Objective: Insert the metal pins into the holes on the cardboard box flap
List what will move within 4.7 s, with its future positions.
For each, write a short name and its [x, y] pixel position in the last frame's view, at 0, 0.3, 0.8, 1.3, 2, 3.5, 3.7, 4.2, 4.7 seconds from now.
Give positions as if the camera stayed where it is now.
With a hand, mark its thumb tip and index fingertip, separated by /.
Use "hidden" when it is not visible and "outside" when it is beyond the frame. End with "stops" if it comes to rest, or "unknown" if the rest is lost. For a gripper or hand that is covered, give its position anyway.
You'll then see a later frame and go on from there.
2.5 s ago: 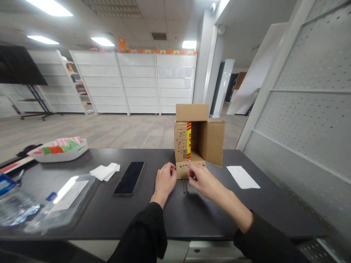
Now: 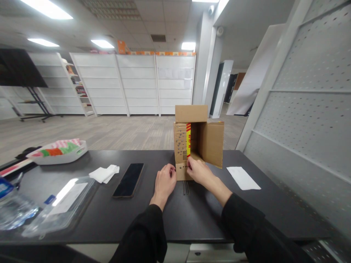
thin metal pin: [188, 167] [187, 168] [191, 186] [189, 188] stops
right hand: [191, 168]/[188, 167] [191, 168]/[188, 168] [196, 189]/[193, 191] [194, 192]/[191, 195] [195, 182]/[192, 183] [192, 167]/[190, 166] stops

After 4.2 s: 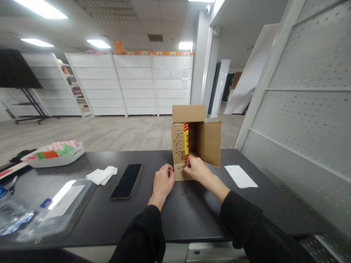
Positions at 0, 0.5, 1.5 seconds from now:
thin metal pin: [186, 167] [186, 169] [191, 190]
right hand: [189, 167]/[188, 166] [190, 168]/[187, 167] [197, 195]/[193, 198]

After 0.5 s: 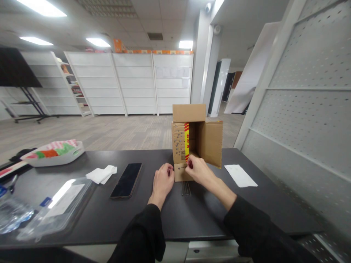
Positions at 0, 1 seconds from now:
thin metal pin: [186, 168] [191, 189]
right hand: [190, 168]/[188, 167] [197, 195]/[193, 197]

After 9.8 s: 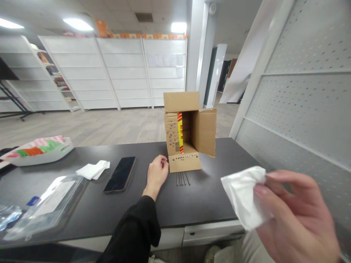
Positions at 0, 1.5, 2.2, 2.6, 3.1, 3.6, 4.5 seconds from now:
white tissue: [247, 194] [229, 153] stops
right hand: [254, 194]/[262, 184] [195, 156]/[190, 155] [187, 159]/[183, 156] [186, 160]/[183, 157] [186, 160]/[183, 157] [187, 160]/[184, 157] [187, 157]/[185, 157]

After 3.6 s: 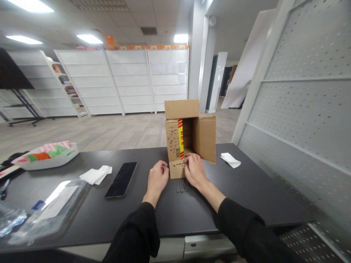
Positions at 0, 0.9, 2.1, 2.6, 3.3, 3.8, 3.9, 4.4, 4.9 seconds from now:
thin metal pin: [185, 163] [187, 163] [190, 187] [188, 186] stops
right hand: [188, 166]/[185, 163] [188, 163]/[185, 163] [194, 192]/[191, 194] [193, 192]/[187, 192] [191, 191]/[186, 191] [191, 175]/[188, 173] [190, 169]/[188, 167] [188, 165]/[186, 163] [188, 165]/[186, 163]

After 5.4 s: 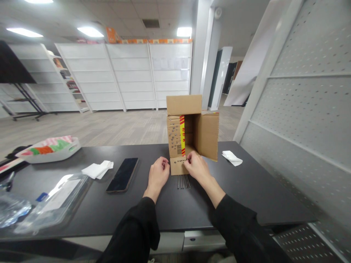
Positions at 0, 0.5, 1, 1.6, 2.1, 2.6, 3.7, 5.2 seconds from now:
thin metal pin: [185, 161] [185, 161] [185, 160] [185, 160] [185, 159] [185, 161] [185, 160] [190, 181]
right hand: [187, 161]/[188, 159] [187, 161]/[188, 160] [187, 161]/[188, 160] [187, 159]/[188, 160] [187, 159]/[188, 158] [188, 161]/[188, 159] [188, 161]/[186, 159] [195, 187]/[191, 190]

